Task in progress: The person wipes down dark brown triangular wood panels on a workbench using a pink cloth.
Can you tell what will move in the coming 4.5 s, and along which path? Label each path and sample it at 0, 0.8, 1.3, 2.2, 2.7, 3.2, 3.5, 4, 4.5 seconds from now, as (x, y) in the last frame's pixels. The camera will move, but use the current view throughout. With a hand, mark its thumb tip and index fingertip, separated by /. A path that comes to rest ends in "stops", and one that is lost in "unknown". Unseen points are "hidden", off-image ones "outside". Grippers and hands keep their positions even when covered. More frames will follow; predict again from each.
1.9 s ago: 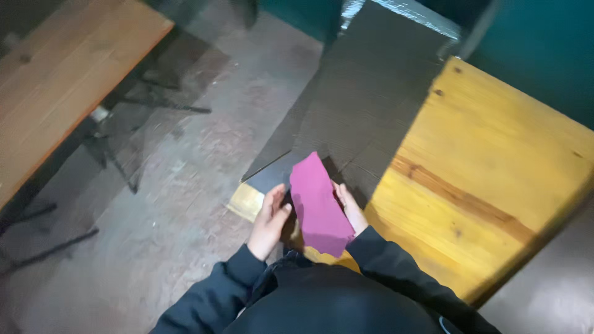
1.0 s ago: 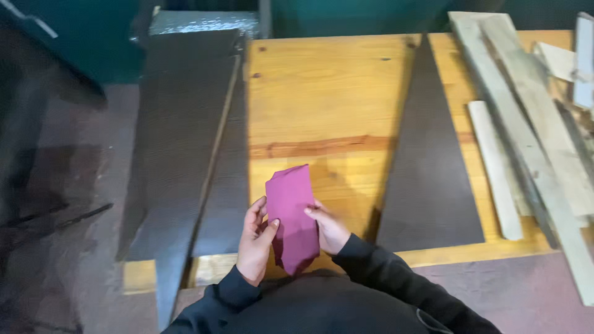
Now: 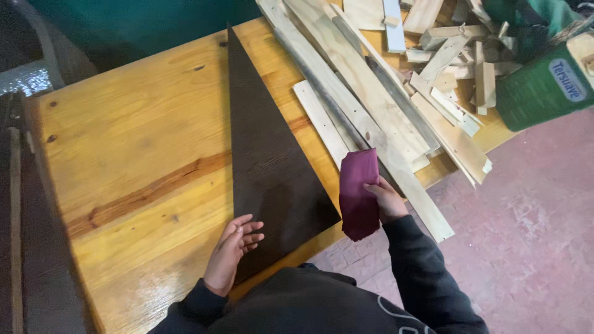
pink cloth: (359, 194) (360, 185) (369, 176) stops
dark brown triangular wood panel: (6, 223) (6, 223) (6, 223) (6, 223) (6, 223) outside outside (5, 203) (71, 146)
left hand: (241, 225)/(253, 215) (249, 228)/(260, 224) (216, 245)/(224, 236) outside outside outside outside outside outside
right hand: (364, 186)/(362, 171) (348, 197)/(353, 180) (290, 222)/(284, 217) (89, 316)/(82, 313) outside (12, 319)/(21, 318) (14, 289)/(37, 284) (13, 278)/(53, 243) (63, 244)/(59, 232)

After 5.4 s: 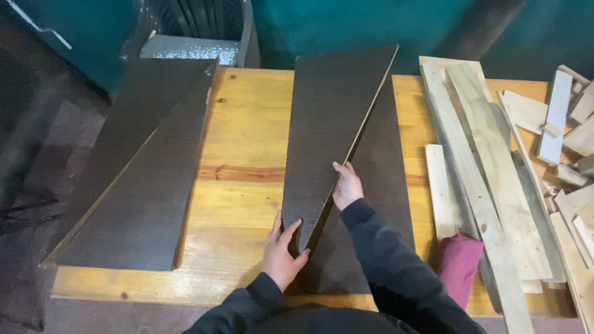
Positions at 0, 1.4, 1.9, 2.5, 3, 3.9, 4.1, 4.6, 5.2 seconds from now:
pink cloth: (459, 269) (459, 269) (459, 269) (459, 269) (459, 269) (459, 269) (449, 265) (446, 258) (386, 236)
dark brown triangular wood panel: (329, 125) (336, 137) (336, 134) stops
left hand: (307, 252)/(300, 224) (322, 234)/(315, 204) (318, 233)/(313, 211) (319, 230)/(313, 208) (312, 228)/(312, 213) (331, 239)/(334, 220) (359, 248)/(365, 228) (390, 270)/(406, 252) (386, 243)/(387, 238)
right hand: (335, 166)/(338, 163) (387, 201)/(395, 188) (385, 202)/(393, 189) (385, 205)/(392, 190) (386, 208)/(393, 191) (388, 248)/(389, 235) (429, 268)/(441, 253) (454, 289)/(473, 270) (398, 280)/(395, 259)

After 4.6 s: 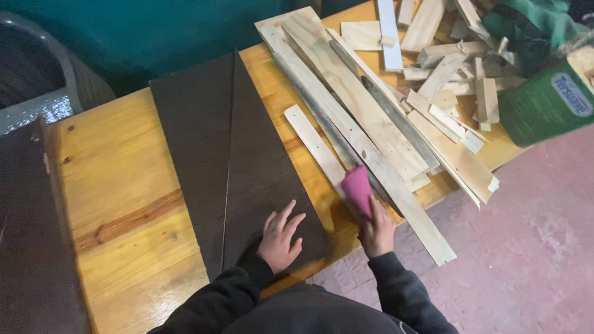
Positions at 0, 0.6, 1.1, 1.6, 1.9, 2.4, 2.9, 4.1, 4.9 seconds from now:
pink cloth: (358, 193) (269, 218) (191, 277) outside outside outside (18, 288) outside (22, 206)
chipped dark brown triangular wood panel: (35, 278) (35, 278) (35, 278) (35, 278) (35, 278) (35, 278) (40, 294) (44, 310) (63, 289)
left hand: (299, 238)/(304, 215) (272, 221)/(276, 215) (189, 270)/(192, 253) outside outside (39, 317)/(38, 294) (53, 303)/(32, 274) (61, 283)/(48, 267) (32, 262)/(8, 239)
right hand: (362, 220)/(369, 196) (285, 252)/(275, 235) (221, 260)/(213, 243) (105, 323)/(98, 330) outside (62, 307)/(61, 304) (55, 273)/(67, 261) outside (32, 221)/(31, 195)

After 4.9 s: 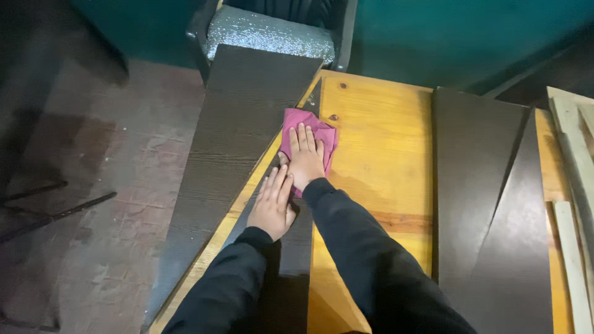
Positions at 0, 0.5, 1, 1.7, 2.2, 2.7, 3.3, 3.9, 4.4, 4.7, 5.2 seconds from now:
pink cloth: (307, 148) (311, 129) (312, 118) (322, 114) (316, 130) (314, 128) (307, 144) (309, 144) (303, 149) (302, 166) (296, 181)
chipped dark brown triangular wood panel: (277, 237) (280, 234) (278, 232) (283, 226) (284, 227) (281, 234) (281, 232) (280, 229) (280, 233) (281, 237) (272, 250)
left hand: (289, 206)/(292, 176) (288, 205)/(291, 173) (292, 202)/(289, 172) (291, 199)/(292, 175) (291, 200)/(293, 182) (292, 201)/(291, 188) (285, 196)/(288, 179) (285, 197)/(282, 166) (285, 199)/(276, 170) (280, 195)/(274, 171) (259, 233)/(256, 210)
right hand: (281, 155)/(292, 130) (286, 137)/(302, 111) (287, 123)/(305, 101) (297, 117)/(311, 92) (293, 134)/(300, 109) (289, 139)/(299, 112) (282, 151)/(291, 124) (282, 154)/(289, 126) (279, 156)/(287, 132) (281, 179)/(277, 151) (274, 203)/(269, 172)

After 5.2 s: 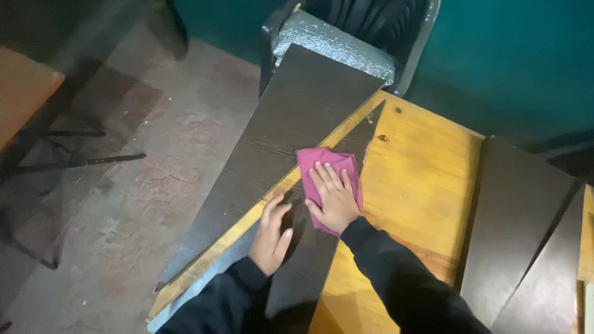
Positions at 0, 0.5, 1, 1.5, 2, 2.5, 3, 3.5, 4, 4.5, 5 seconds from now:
pink cloth: (330, 188) (326, 192) (324, 205) (314, 209) (309, 229) (310, 226) (316, 232) (304, 242) (298, 244) (294, 238) (293, 244)
chipped dark brown triangular wood panel: (292, 249) (287, 254) (287, 257) (284, 258) (286, 257) (292, 254) (287, 262) (281, 269) (268, 272) (264, 270) (267, 265)
left hand: (287, 227)/(289, 205) (276, 236)/(279, 217) (272, 236)/(276, 221) (273, 239)/(278, 228) (273, 240)/(277, 229) (276, 237)/(278, 227) (266, 229)/(271, 221) (217, 287)/(230, 279) (209, 313)/(216, 309) (206, 325)/(214, 315) (210, 289)/(220, 290)
right hand: (303, 204)/(306, 173) (297, 199)/(306, 171) (296, 209)/(312, 181) (286, 211)/(303, 183) (285, 213)/(299, 191) (288, 225)/(280, 201) (290, 243)/(275, 223) (278, 248)/(266, 226) (271, 247)/(263, 222) (265, 237)/(266, 206) (266, 242)/(262, 215)

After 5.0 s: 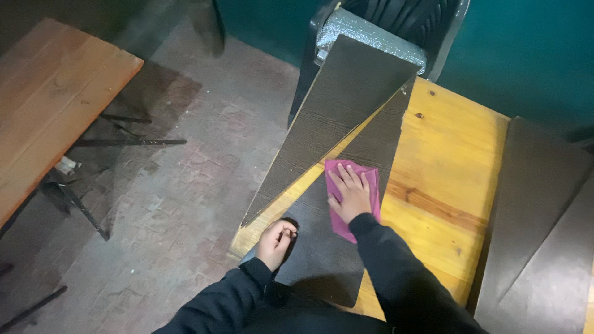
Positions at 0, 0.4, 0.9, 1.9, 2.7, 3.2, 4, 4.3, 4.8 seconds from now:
pink cloth: (353, 199) (345, 205) (354, 202) (340, 218) (339, 225) (340, 235) (332, 252) (312, 254) (303, 251)
left hand: (287, 230)/(295, 230) (297, 218)/(294, 222) (286, 233)/(291, 225) (284, 238)/(295, 232) (281, 239)/(294, 232) (284, 231)/(292, 230) (283, 234)/(288, 231) (276, 230)/(283, 230) (261, 240)/(269, 235)
right hand: (329, 197)/(326, 174) (322, 209)/(314, 187) (328, 205)/(326, 178) (316, 215)/(317, 190) (319, 238)/(307, 215) (317, 248)/(309, 224) (303, 262)/(311, 222) (290, 266)/(297, 226) (288, 274)/(282, 234)

